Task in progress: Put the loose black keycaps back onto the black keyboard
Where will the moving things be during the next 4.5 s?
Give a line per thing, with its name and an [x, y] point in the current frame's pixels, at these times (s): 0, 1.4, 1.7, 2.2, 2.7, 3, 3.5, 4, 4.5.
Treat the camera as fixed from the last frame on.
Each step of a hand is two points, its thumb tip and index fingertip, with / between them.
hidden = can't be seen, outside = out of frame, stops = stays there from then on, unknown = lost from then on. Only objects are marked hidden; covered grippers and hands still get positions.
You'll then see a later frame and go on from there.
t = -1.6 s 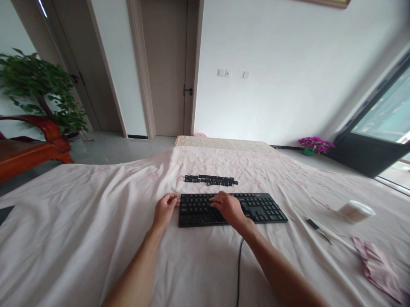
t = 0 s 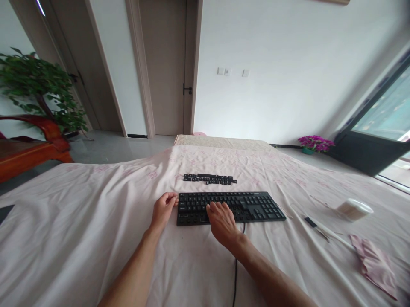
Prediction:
small black keycap: [207, 182] [208, 185] [209, 185] [211, 187] [212, 188] [212, 187] [215, 190] [213, 205] [213, 206]
right hand: [215, 215]/[209, 212] [209, 186]/[208, 186] [210, 188]/[208, 187] [212, 189]/[209, 187] [215, 190]/[212, 186] [214, 189]/[211, 187] [217, 190]/[214, 189] [215, 208]/[213, 208] [215, 209]/[215, 212]

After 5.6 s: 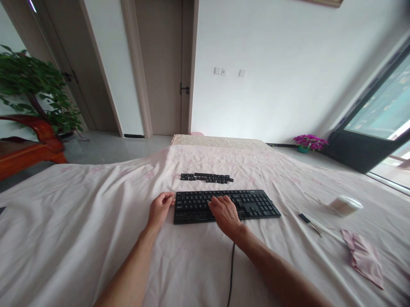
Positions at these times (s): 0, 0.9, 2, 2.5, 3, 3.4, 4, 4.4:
small black keycap: [208, 181] [208, 181] [207, 179] [203, 185] [205, 185] [215, 203] [214, 204] hidden
right hand: [213, 207]/[211, 209] [217, 191]/[213, 192] [209, 180]/[208, 182] [205, 185]/[203, 185] [207, 185]/[205, 184] [217, 204]/[213, 204] [216, 207]/[216, 211] [223, 213]/[213, 206]

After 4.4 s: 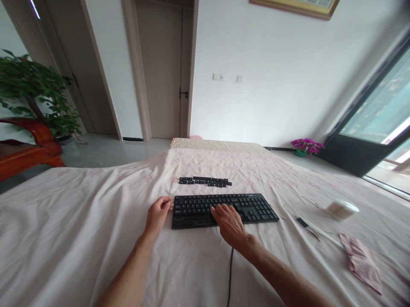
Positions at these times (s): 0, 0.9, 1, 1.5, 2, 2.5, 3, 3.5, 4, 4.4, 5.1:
small black keycap: [209, 185] [209, 184] [209, 184] [206, 189] [214, 190] [217, 207] [217, 208] [217, 208] [217, 207] hidden hidden
right hand: [221, 218]/[211, 211] [210, 183]/[209, 185] [210, 184]/[209, 186] [208, 191]/[205, 189] [216, 191]/[213, 191] [220, 209]/[217, 208] [218, 210]/[217, 212] [218, 210]/[218, 212] [218, 211]/[217, 213] [225, 217]/[214, 212] [214, 184]/[214, 186]

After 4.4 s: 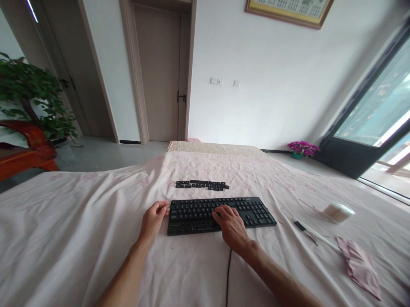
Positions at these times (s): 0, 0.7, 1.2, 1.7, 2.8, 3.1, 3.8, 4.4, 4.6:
small black keycap: [209, 188] [210, 187] [207, 191] [206, 193] [220, 213] [219, 213] [220, 216] stops
right hand: [222, 222]/[211, 216] [211, 187]/[211, 190] [209, 192]/[208, 191] [207, 194]/[205, 193] [221, 216]/[218, 215] [221, 214]/[219, 215] [221, 217]/[220, 220] stops

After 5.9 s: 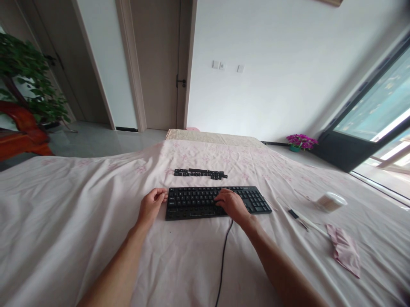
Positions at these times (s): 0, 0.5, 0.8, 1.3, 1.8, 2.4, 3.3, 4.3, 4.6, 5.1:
small black keycap: [213, 177] [213, 177] [213, 177] [213, 176] [211, 180] [212, 182] [221, 199] [221, 200] hidden hidden
right hand: [219, 201]/[214, 202] [225, 208]/[213, 202] [225, 200]/[214, 198] [215, 175]/[214, 178] [213, 180]/[212, 180] [213, 183]/[210, 182] [224, 201]/[220, 200] [224, 202]/[220, 203] [228, 207]/[219, 200] [229, 207]/[220, 203]

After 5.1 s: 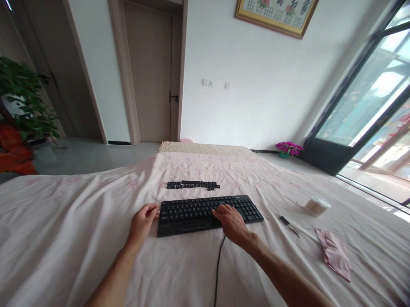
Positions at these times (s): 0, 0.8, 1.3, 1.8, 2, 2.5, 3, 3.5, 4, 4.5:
wide black keycap: [209, 188] [208, 188] [206, 192] [193, 195] [184, 212] [186, 218] [185, 222] [184, 223] stops
left hand: [158, 208]/[158, 207] [158, 207]/[159, 206] [158, 207]/[159, 206] [164, 207]/[164, 203] [181, 214]/[183, 208] [188, 222]/[189, 218] [186, 225]/[188, 220] [183, 227]/[188, 222] [188, 228]/[190, 223] [183, 231]/[189, 225]
right hand: [221, 217]/[212, 214] [210, 187]/[209, 190] [208, 192]/[206, 192] [195, 195]/[193, 194] [186, 216]/[185, 216] [191, 219]/[188, 223] [189, 223]/[186, 226] [189, 224]/[185, 228] [188, 226]/[184, 227] [187, 227]/[183, 229]

